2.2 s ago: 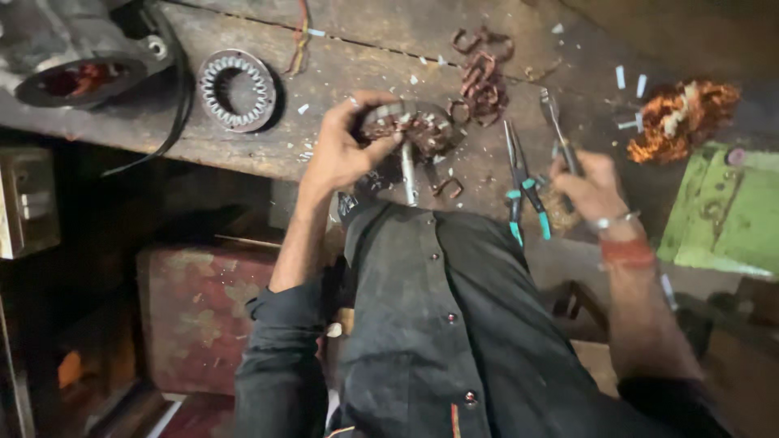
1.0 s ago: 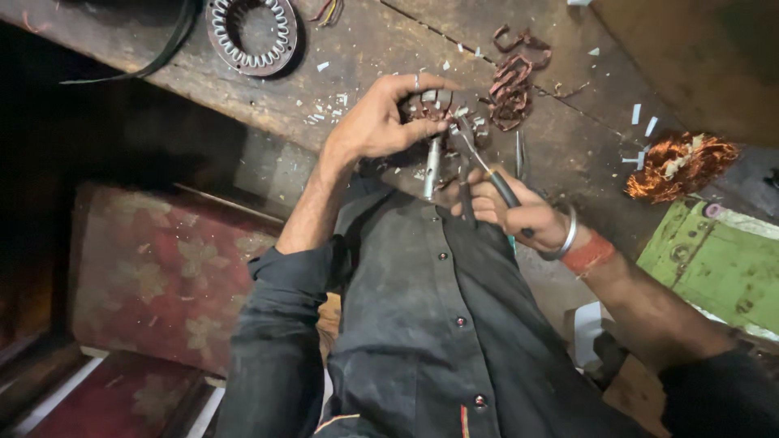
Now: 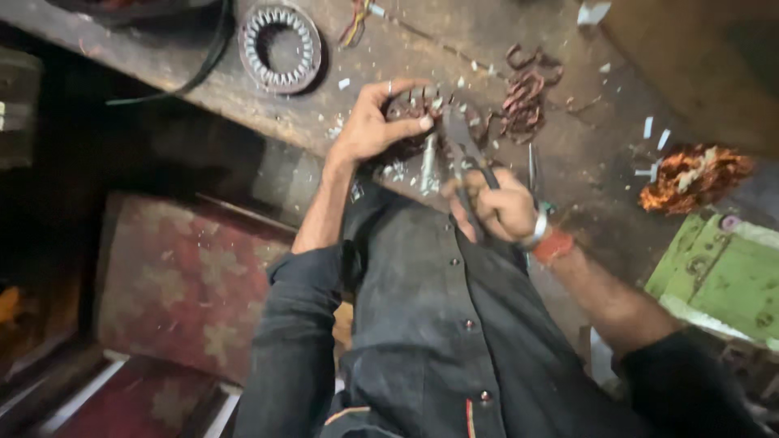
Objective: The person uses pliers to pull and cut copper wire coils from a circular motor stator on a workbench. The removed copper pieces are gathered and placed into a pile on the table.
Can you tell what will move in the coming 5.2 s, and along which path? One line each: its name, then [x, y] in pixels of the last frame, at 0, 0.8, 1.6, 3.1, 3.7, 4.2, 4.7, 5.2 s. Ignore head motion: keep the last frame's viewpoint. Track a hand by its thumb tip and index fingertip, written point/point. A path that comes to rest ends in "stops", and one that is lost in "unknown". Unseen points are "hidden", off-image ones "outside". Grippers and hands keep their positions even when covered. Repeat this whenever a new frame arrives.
round motor stator with shaft and copper windings: [433, 122] [430, 134] [424, 133] [420, 139] [422, 142] [431, 146] [430, 145] [427, 139]
black-handled cutting pliers: [466, 161] [466, 172] [474, 185] [474, 190] [480, 182] [480, 184] [475, 194] [468, 175]
left hand: [427, 130]/[430, 97] [437, 113]/[432, 106] [447, 124]/[441, 112] [419, 114]/[398, 116] [433, 125]/[402, 122] [447, 134]/[416, 126] [453, 129]/[419, 121] [456, 116]/[422, 109]
right hand: [479, 208]/[454, 192] [507, 215]/[453, 180] [504, 235]/[452, 201] [494, 243]/[450, 211] [521, 226]/[458, 191] [515, 225]/[455, 185] [488, 245]/[472, 232] [469, 217]/[453, 194]

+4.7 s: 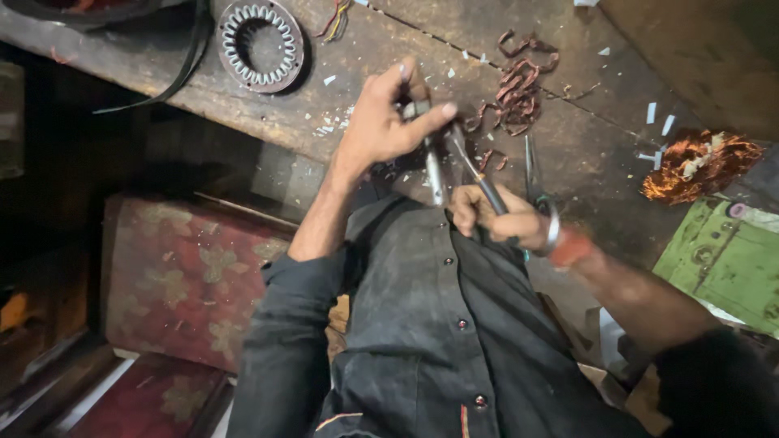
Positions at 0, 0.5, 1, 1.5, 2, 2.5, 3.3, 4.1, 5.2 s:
round motor stator with shaft and copper windings: [426, 128] [422, 122] [411, 84] [434, 87] [438, 95] [424, 98] [402, 116] [408, 96] [406, 95]
black-handled cutting pliers: [476, 175] [468, 152] [495, 137] [616, 162] [616, 172] stops
teal-handled needle-nose pliers: [533, 189] [533, 189] [533, 189] [533, 189] [608, 209] [584, 207] [507, 167] [527, 134] [544, 169]
left hand: [450, 110]/[413, 102] [453, 95]/[416, 89] [409, 31]/[376, 44] [403, 67]/[416, 51] [425, 60]/[414, 92] [424, 71]/[408, 109] [404, 38]/[399, 86] [409, 80]/[399, 106] [390, 85]/[393, 103]
right hand: [491, 233]/[473, 219] [470, 201]/[453, 176] [501, 199]/[478, 179] [588, 194]/[636, 168] [546, 231]/[553, 223] [530, 250]/[523, 247] [512, 176]/[509, 149] [511, 177]/[508, 151] [534, 197]/[525, 169]

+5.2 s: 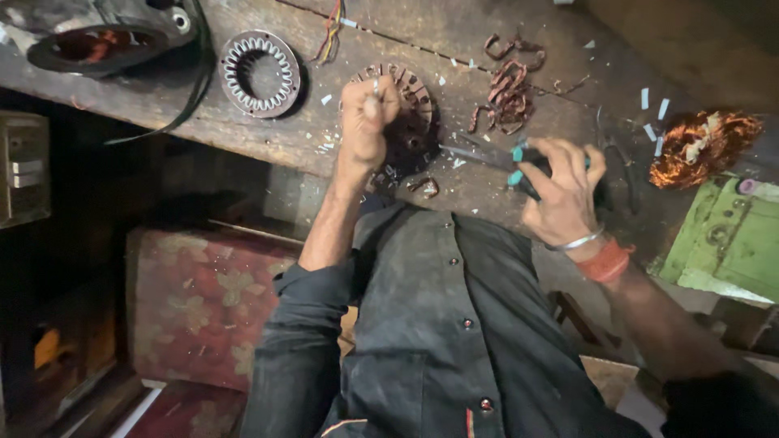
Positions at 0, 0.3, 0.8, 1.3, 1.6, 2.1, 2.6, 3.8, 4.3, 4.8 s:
round motor stator with shaft and copper windings: [392, 109] [397, 112] [384, 117] [393, 116] [396, 106] [400, 117] [387, 112] [391, 118] [386, 126] [387, 137]
teal-handled needle-nose pliers: [506, 162] [479, 152] [454, 157] [455, 160] [454, 167] [485, 160] [453, 155] [479, 154] [455, 160] [473, 141]
left hand: [374, 103]/[382, 119] [385, 95]/[391, 118] [379, 98]/[390, 115] [374, 95]/[388, 117] [329, 92]/[373, 113] [380, 94]/[389, 114] [385, 94]/[391, 117] [370, 95]/[383, 122] [367, 106]/[379, 125] [359, 114]/[370, 130]
right hand: [531, 193]/[519, 167] [510, 183]/[499, 159] [482, 180]/[471, 163] [474, 201]/[458, 175] [470, 215]/[444, 187] [508, 193]/[496, 165] [475, 186]/[466, 166] [508, 191]/[493, 162] [479, 180]/[473, 168] [494, 180]/[488, 152]

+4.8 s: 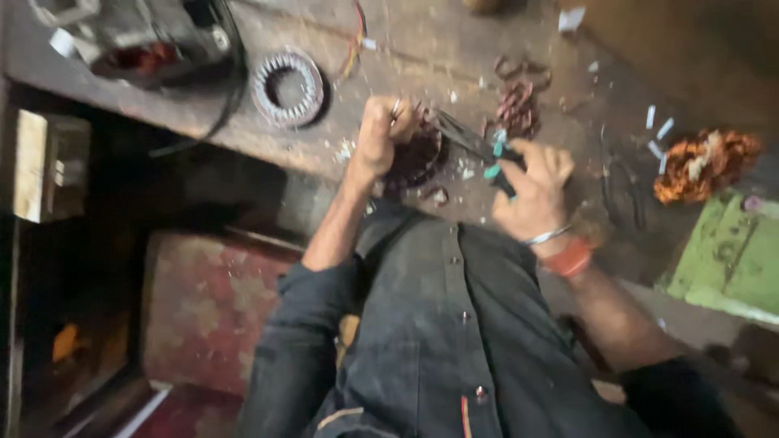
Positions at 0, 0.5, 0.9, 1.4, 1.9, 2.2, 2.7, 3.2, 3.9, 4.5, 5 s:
round motor stator with shaft and copper windings: [402, 144] [405, 136] [403, 140] [413, 148] [403, 136] [404, 131] [402, 140] [407, 137] [411, 133] stops
teal-handled needle-nose pliers: [484, 152] [475, 165] [468, 178] [506, 157] [493, 167] [485, 158] [473, 173] [471, 175] [490, 157] [481, 153] [481, 164]
left hand: [378, 120]/[387, 138] [396, 113]/[396, 135] [421, 121]/[404, 135] [399, 123]/[394, 142] [415, 127]/[401, 141] [409, 126]/[403, 140] [423, 130]/[412, 139] [423, 135]/[402, 138] [387, 133]/[388, 138] [411, 132]/[400, 141] [398, 128]/[393, 137]
right hand: [502, 191]/[498, 164] [502, 193]/[492, 170] [487, 204]/[480, 184] [511, 191]/[505, 169] [522, 194]/[510, 171] [514, 185]/[505, 161] [497, 199]/[483, 179] [497, 216]/[483, 189] [496, 190]/[493, 176] [506, 191]/[498, 165] [505, 192]/[493, 173]

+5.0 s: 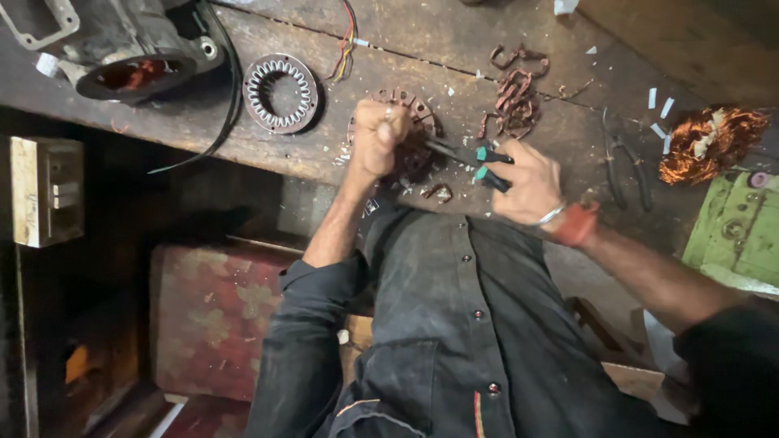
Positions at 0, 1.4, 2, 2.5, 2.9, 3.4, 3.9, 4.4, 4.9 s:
teal-handled needle-nose pliers: [472, 161] [479, 146] [476, 163] [473, 161] [485, 169] [480, 164] [476, 160] [472, 161] [496, 139]
left hand: [386, 131]/[383, 141] [402, 115]/[397, 138] [422, 132]/[402, 145] [413, 128]/[400, 143] [416, 132]/[397, 146] [417, 127]/[399, 146] [423, 132]/[395, 141] [408, 135]/[397, 143] [416, 125]/[401, 143]
right hand: [498, 187]/[486, 169] [511, 176]/[499, 150] [504, 194]/[490, 174] [501, 191]/[492, 171] [514, 194]/[500, 174] [510, 194]/[497, 170] [505, 194]/[485, 174] [490, 177]/[484, 165] [530, 171]/[515, 144]

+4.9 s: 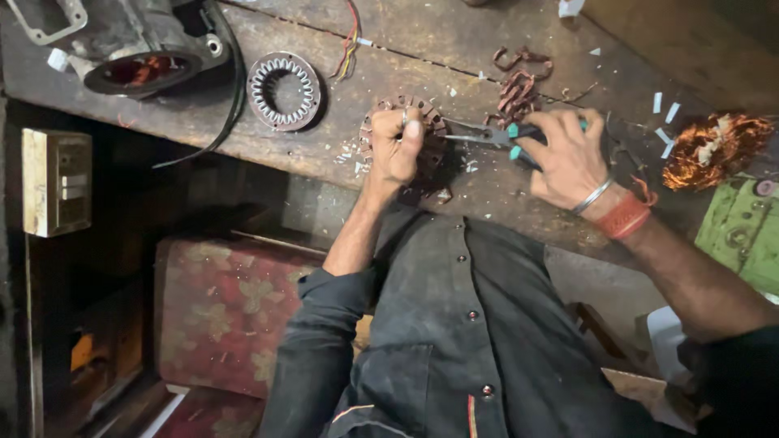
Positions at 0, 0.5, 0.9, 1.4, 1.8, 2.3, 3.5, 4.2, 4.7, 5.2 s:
round motor stator with shaft and copper windings: [404, 139] [405, 141] [403, 136] [407, 144] [417, 145] [406, 138] [405, 135] [399, 118] [402, 130] [401, 122]
teal-handled needle-nose pliers: [502, 139] [496, 149] [485, 161] [476, 179] [498, 165] [503, 156] [487, 159] [476, 163] [479, 166] [475, 176]
left hand: [422, 127]/[406, 144] [425, 126]/[408, 144] [430, 132]/[409, 145] [427, 132]/[411, 143] [431, 135]/[410, 145] [426, 126]/[408, 142] [414, 107]/[415, 135] [417, 99]/[418, 121] [426, 105]/[416, 125] [419, 112]/[406, 130]
right hand: [536, 171]/[521, 143] [529, 179]/[512, 151] [517, 193]/[498, 174] [500, 203]/[490, 184] [520, 193]/[513, 174] [525, 183]/[513, 160] [518, 187]/[505, 164] [498, 201]/[488, 185] [498, 193]/[493, 174] [500, 210]/[480, 189]

